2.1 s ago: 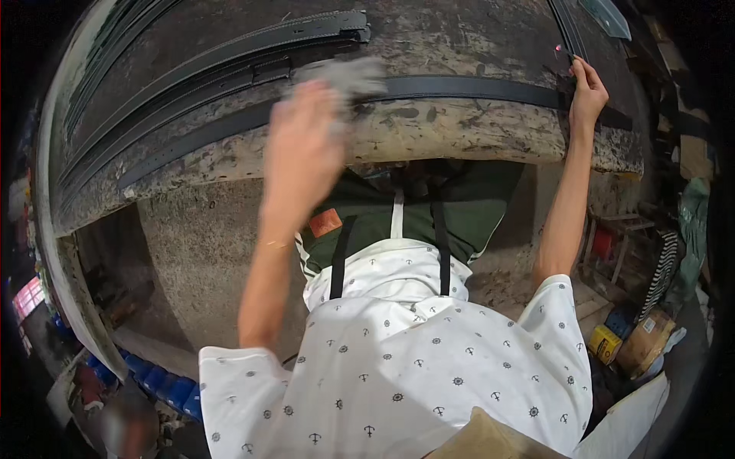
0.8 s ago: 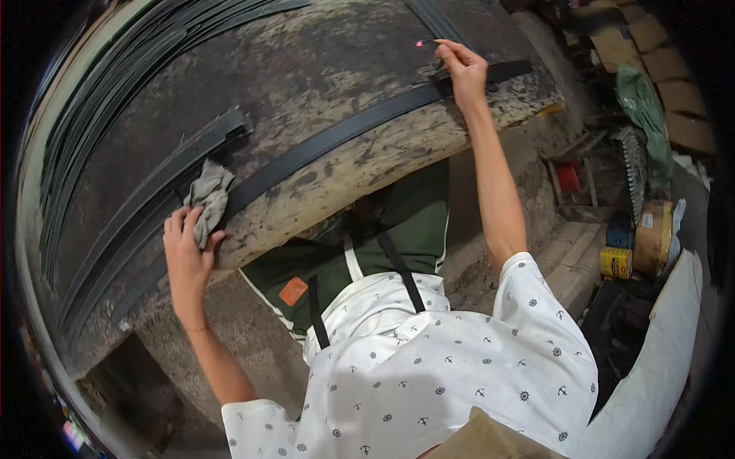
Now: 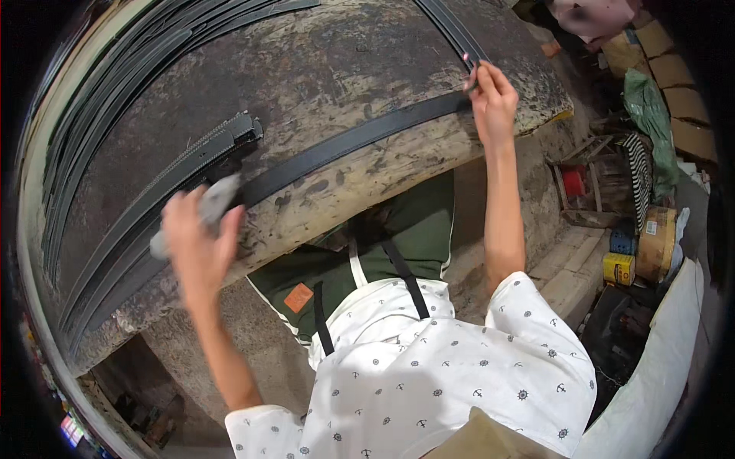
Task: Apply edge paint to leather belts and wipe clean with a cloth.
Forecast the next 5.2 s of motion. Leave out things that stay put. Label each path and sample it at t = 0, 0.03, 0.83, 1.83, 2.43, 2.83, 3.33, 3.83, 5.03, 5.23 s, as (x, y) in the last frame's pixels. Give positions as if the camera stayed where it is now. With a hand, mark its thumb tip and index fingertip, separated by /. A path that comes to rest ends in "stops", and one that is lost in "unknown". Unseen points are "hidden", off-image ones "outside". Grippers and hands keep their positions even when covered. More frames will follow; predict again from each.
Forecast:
grey cloth rag: (211, 204) (238, 187) (271, 171) (271, 171) (271, 171) (266, 167) (435, 86) (321, 89) stops
black leather belt: (310, 158) (310, 158) (317, 165) (322, 165) (322, 164) (324, 158) (324, 158) (324, 158) (315, 159) (293, 173)
curved green stick with glowing tip: (472, 67) (471, 60) (421, 94) (422, 103) (421, 104) (449, 68) (499, 76) (485, 70) (491, 63) (516, 109)
left hand: (230, 212)/(201, 190) (250, 195)/(218, 169) (406, 129)/(402, 125) (408, 133)/(409, 126) (408, 131)/(407, 124) (275, 173)/(256, 147) (440, 112)/(440, 87) (401, 117)/(405, 98) (398, 133)/(395, 110) (362, 154)/(364, 130)
right hand: (481, 69)/(473, 60) (477, 64)/(470, 56) (428, 87)/(424, 86) (434, 101)/(429, 98) (434, 101)/(428, 96) (457, 70)/(452, 69) (501, 73)/(492, 69) (497, 70)/(489, 66) (502, 76)/(494, 67) (519, 117)/(511, 106)

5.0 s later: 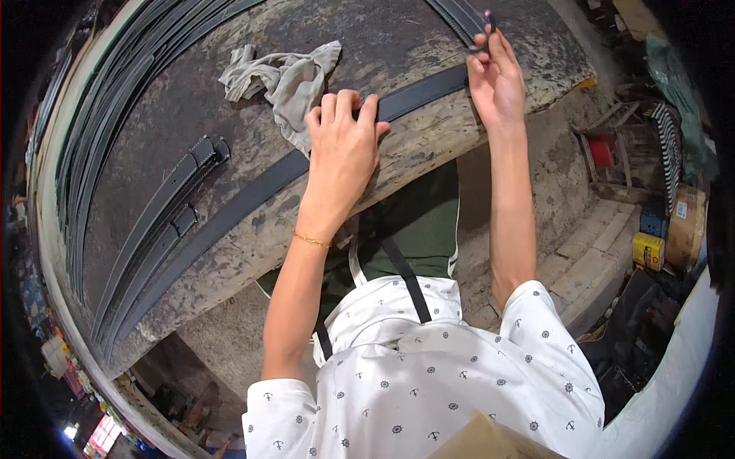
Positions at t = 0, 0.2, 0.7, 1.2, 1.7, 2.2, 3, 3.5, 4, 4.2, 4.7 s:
grey cloth rag: (287, 83) (287, 83) (287, 83) hidden hidden hidden (312, 93) (339, 116) (317, 117) (335, 98) (272, 101)
black leather belt: (284, 172) (263, 190) (226, 226) (226, 226) (226, 226) (226, 226) (226, 226) (226, 226) (226, 226) (226, 226) (234, 214)
curved green stick with glowing tip: (491, 28) (528, 83) (341, 95) (344, 111) (341, 114) (340, 118) (349, 111) (453, 58) (438, 54) (448, 49) (443, 46)
left hand: (383, 124)/(376, 98) (342, 154)/(340, 127) (283, 142)/(274, 111) (276, 115)/(271, 106) (274, 115)/(270, 109) (274, 116)/(271, 109) (268, 82)/(251, 72) (344, 164)/(347, 137) (350, 165)/(342, 133) (354, 139)/(349, 112) (325, 166)/(327, 137)
right hand: (507, 43)/(495, 31) (532, 93)/(522, 79) (366, 92)/(364, 88) (356, 104)/(356, 107) (351, 107)/(352, 109) (353, 109)/(353, 111) (365, 101)/(359, 96) (462, 53)/(454, 46) (452, 53)/(443, 44) (459, 54)/(451, 45) (455, 51)/(450, 39)

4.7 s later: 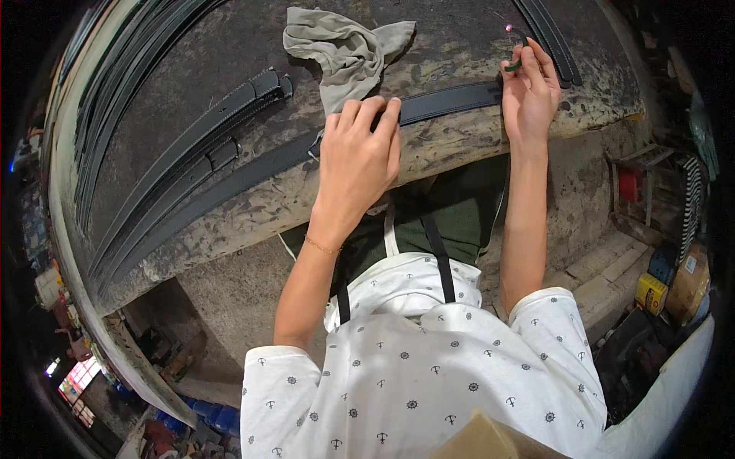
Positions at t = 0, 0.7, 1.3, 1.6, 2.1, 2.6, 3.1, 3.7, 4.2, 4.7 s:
grey cloth rag: (345, 55) (345, 55) (345, 55) (345, 55) (345, 38) (583, 120) (400, 28) stops
black leather belt: (289, 154) (294, 156) (306, 153) (298, 157) (379, 137) (379, 137) (379, 137) (354, 136) (357, 122) (357, 122)
curved green stick with glowing tip: (520, 45) (545, 55) (553, 130) (543, 124) (541, 121) hidden hidden (584, 120) (468, 98) (467, 116)
left hand: (389, 128)/(398, 99) (394, 127)/(397, 100) (394, 125)/(395, 98) (378, 127)/(372, 100) (359, 63)/(349, 34) (572, 162)/(587, 142) (452, 89)/(443, 55) (451, 132)/(452, 113) (447, 142)/(450, 133) (448, 144)/(450, 134)
right hand: (531, 52)/(527, 40) (549, 74)/(546, 60) (560, 139)/(561, 137) (562, 138)/(566, 149) (539, 139)/(544, 130) (607, 195)/(616, 195) (601, 177)/(611, 174) (576, 134)/(583, 124) (482, 99)/(480, 92) (481, 113)/(480, 107)

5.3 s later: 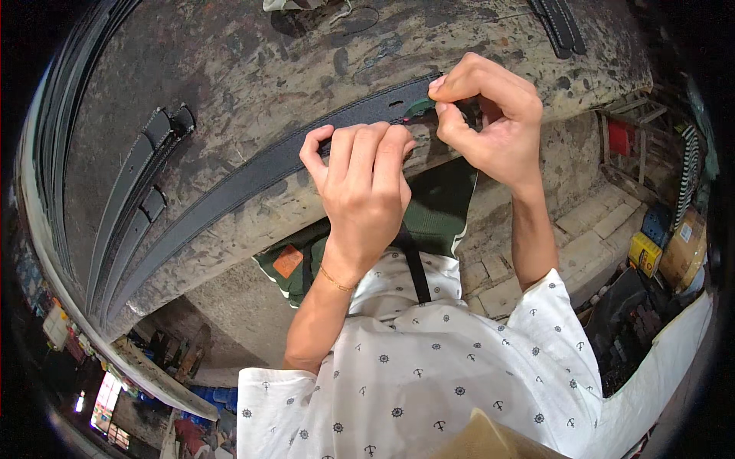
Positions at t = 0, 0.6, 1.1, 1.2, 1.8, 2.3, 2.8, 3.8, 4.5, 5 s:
grey cloth rag: (296, 5) (296, 5) (337, 28) (344, 33) (377, 57) (194, 48) (176, 118) stops
black leather belt: (264, 168) (261, 170) (274, 167) (274, 167) (274, 167) (274, 167) (238, 185) (225, 194) stops
curved green stick with glowing tip: (423, 107) (419, 108) (479, 48) (492, 37) (539, 46) (537, 40) (538, 37) (409, 80) stops
left hand: (403, 142)/(401, 136) (396, 141)/(398, 134) outside outside (381, 155)/(407, 120) (219, 79)/(171, 64) (383, 133)/(384, 115) (333, 124)/(325, 107) stops
right hand: (441, 103)/(440, 93) (436, 106)/(437, 96) (492, 50)/(480, 40) (506, 44)/(492, 33) (551, 55)/(544, 41) (550, 50)/(544, 38) (549, 49)/(541, 35) (432, 75)/(423, 66) stops

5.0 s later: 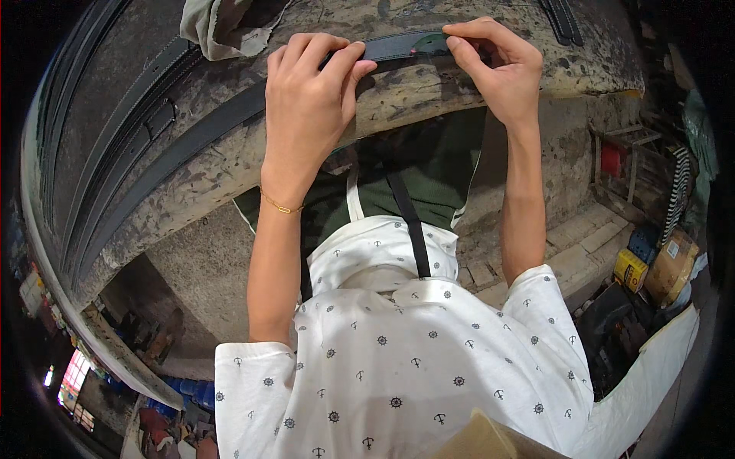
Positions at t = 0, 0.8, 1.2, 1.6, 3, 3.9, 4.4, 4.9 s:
grey cloth rag: (224, 25) (224, 25) (224, 25) (224, 25) (360, 15) (327, 6) (353, 1) (353, 1)
black leather belt: (246, 104) (245, 106) (244, 107) (244, 107) (257, 99) (253, 104) (262, 98) (263, 95)
curved green stick with glowing tip: (433, 42) (429, 46) (427, 48) (425, 49) (513, 9) outside (560, 95) (581, 95)
left hand: (364, 63)/(361, 45) (365, 67)/(360, 50) (364, 66)/(359, 49) (364, 67)/(359, 50) (411, 84)/(417, 58) (401, 89)/(409, 63) (466, 56)/(462, 49) (452, 57)/(449, 52)
right hand: (453, 41)/(447, 30) (451, 45)/(443, 33) (448, 46)/(440, 35) (446, 46)/(439, 36) (528, 22)/(522, 8) (528, 21)/(527, 5) (566, 105)/(567, 111) (562, 102)/(572, 96)

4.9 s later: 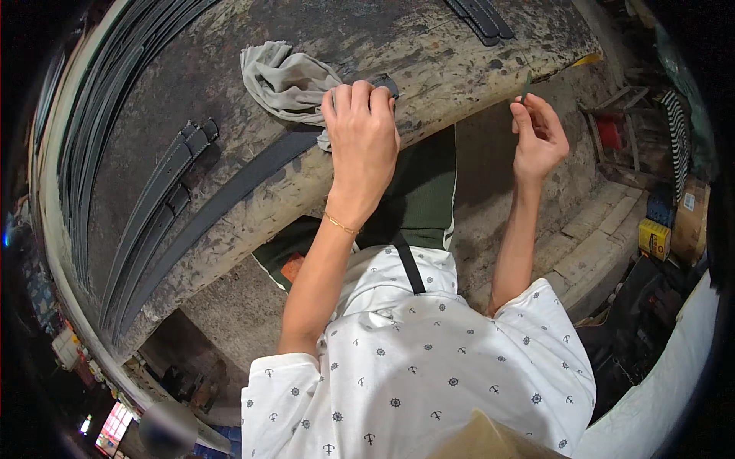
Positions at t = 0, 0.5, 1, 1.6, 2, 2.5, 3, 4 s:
curved green stick with glowing tip: (525, 87) (434, 46) (439, 41) (411, 86) (410, 88) (408, 89) (422, 71) (411, 90)
right hand: (509, 101)/(516, 91) (455, 60)/(455, 44) (453, 54)/(450, 41) (428, 87)/(426, 78) (427, 91)/(424, 82) (426, 91)/(423, 82) (436, 74)/(432, 65) (429, 93)/(425, 83)

